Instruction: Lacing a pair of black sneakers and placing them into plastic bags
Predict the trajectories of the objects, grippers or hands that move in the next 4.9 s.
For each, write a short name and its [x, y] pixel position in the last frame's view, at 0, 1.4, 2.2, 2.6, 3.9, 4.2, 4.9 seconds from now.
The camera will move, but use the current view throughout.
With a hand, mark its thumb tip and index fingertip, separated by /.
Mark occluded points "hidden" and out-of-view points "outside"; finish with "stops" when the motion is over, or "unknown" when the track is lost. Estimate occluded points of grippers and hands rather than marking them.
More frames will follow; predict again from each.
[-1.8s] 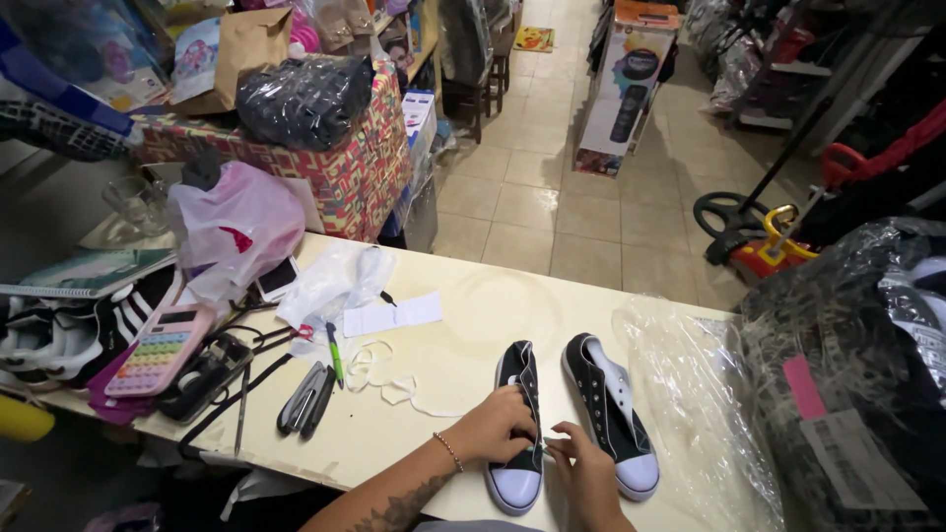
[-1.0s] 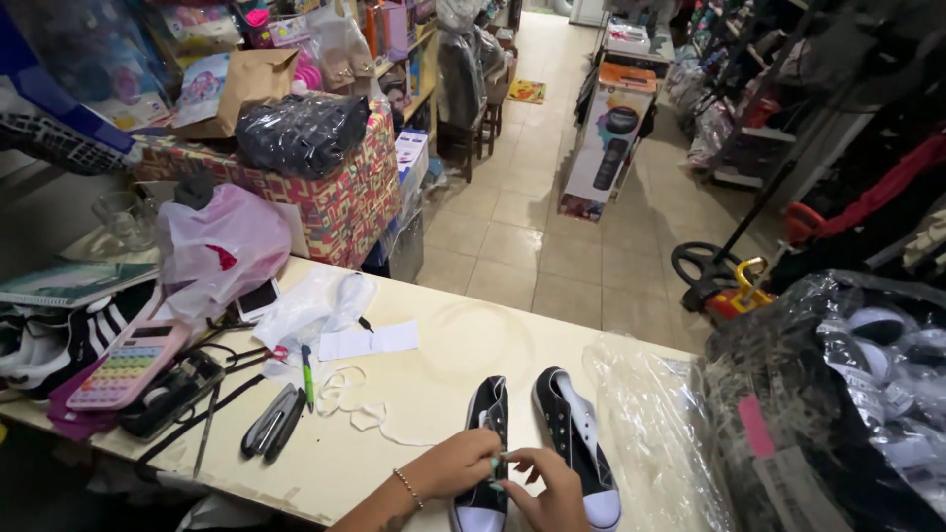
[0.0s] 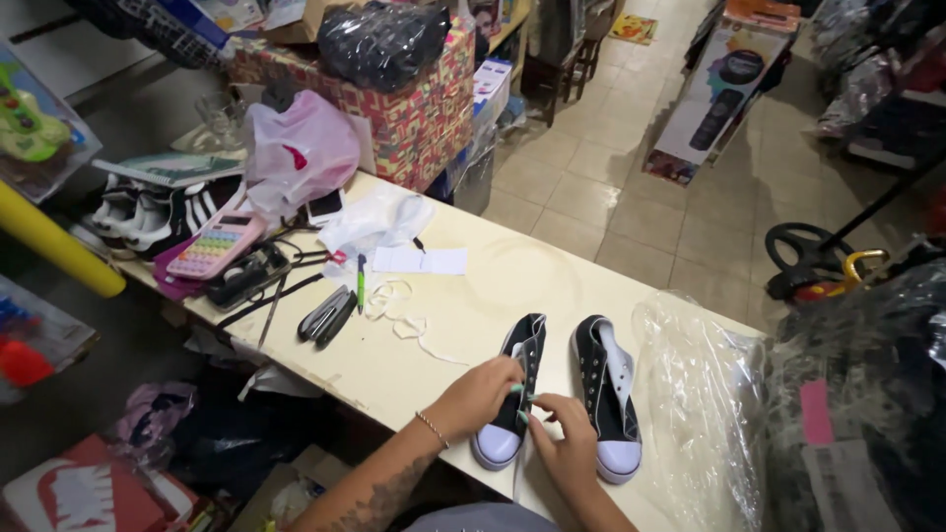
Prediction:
black sneaker with white toe cap: [513, 390] [505, 382] [498, 379] [500, 380] [474, 369] stops
white shoelace: [519, 461] [497, 400] [488, 416] [491, 415] [490, 387] [469, 382] [447, 363]
left hand: [510, 382]/[517, 386] [494, 384]/[479, 389] [479, 405]/[482, 402] [486, 407]/[478, 405] [380, 242]/[379, 239] [459, 247]/[462, 221] [538, 258]/[544, 247]
right hand: [529, 413]/[532, 403] [499, 419]/[502, 426] [498, 414]/[492, 412] [502, 414]/[499, 412] unknown

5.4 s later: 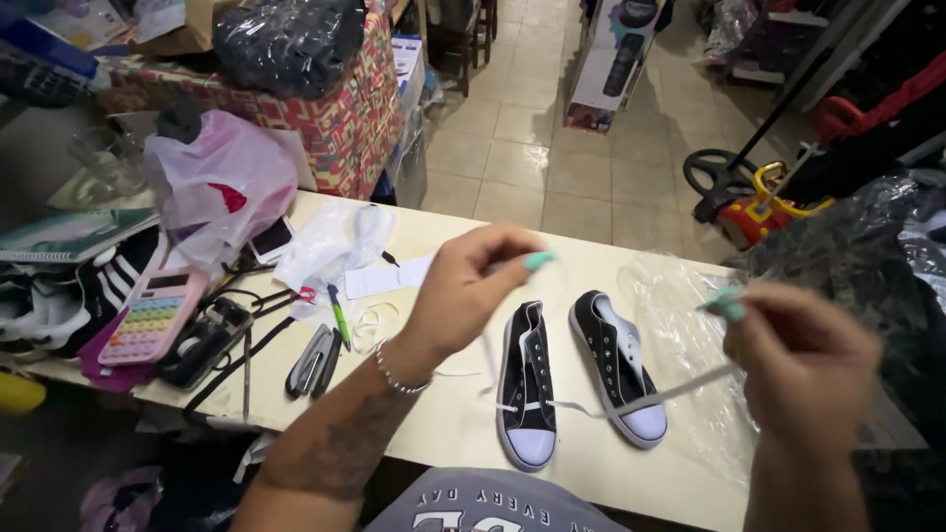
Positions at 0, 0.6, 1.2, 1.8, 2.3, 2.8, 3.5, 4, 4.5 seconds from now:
white shoelace: [548, 403] [523, 402] [513, 404] [508, 402] [425, 387] [469, 383] [448, 370] [446, 370] [528, 397]
left hand: [544, 265]/[547, 261] [513, 384]/[499, 398] [509, 383]/[496, 393] [483, 368]/[488, 372] [280, 316]/[284, 314] [418, 340]/[433, 327] [545, 380]/[544, 384] [546, 391]/[546, 387] [521, 379]/[510, 337]
right hand: [723, 309]/[726, 297] [535, 396]/[531, 390] [527, 401]/[537, 410] [532, 403]/[527, 385] [544, 374]/[563, 376] [559, 376]/[559, 388] [556, 382]/[554, 387] [566, 381]/[554, 395] [638, 390]/[615, 381]

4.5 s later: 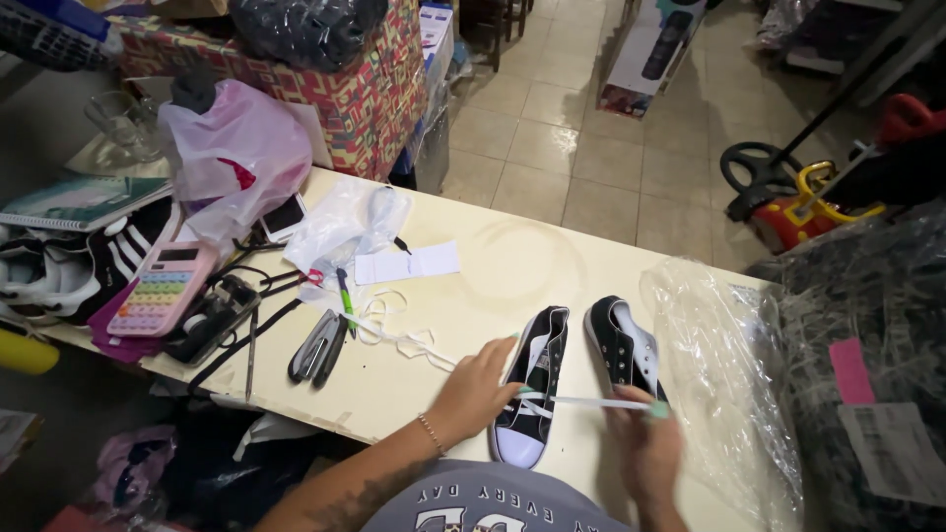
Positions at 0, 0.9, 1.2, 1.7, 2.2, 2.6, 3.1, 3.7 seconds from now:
white shoelace: [532, 403] [529, 405] [529, 401] [528, 399] [526, 400] [524, 397] [519, 389] [472, 368]
left hand: [525, 386]/[518, 340] [528, 373]/[514, 374] [521, 376]/[517, 382] [518, 373]/[513, 384] [509, 379]/[520, 380] [512, 381]/[512, 382] [505, 372]/[509, 373] [375, 322]/[379, 317]
right hand: [650, 407]/[625, 394] [622, 400]/[625, 385] [544, 391]/[536, 380] [540, 384]/[535, 379] [540, 385]/[537, 378] [538, 389]/[535, 384] [537, 388]/[531, 380] [551, 374]/[562, 355]

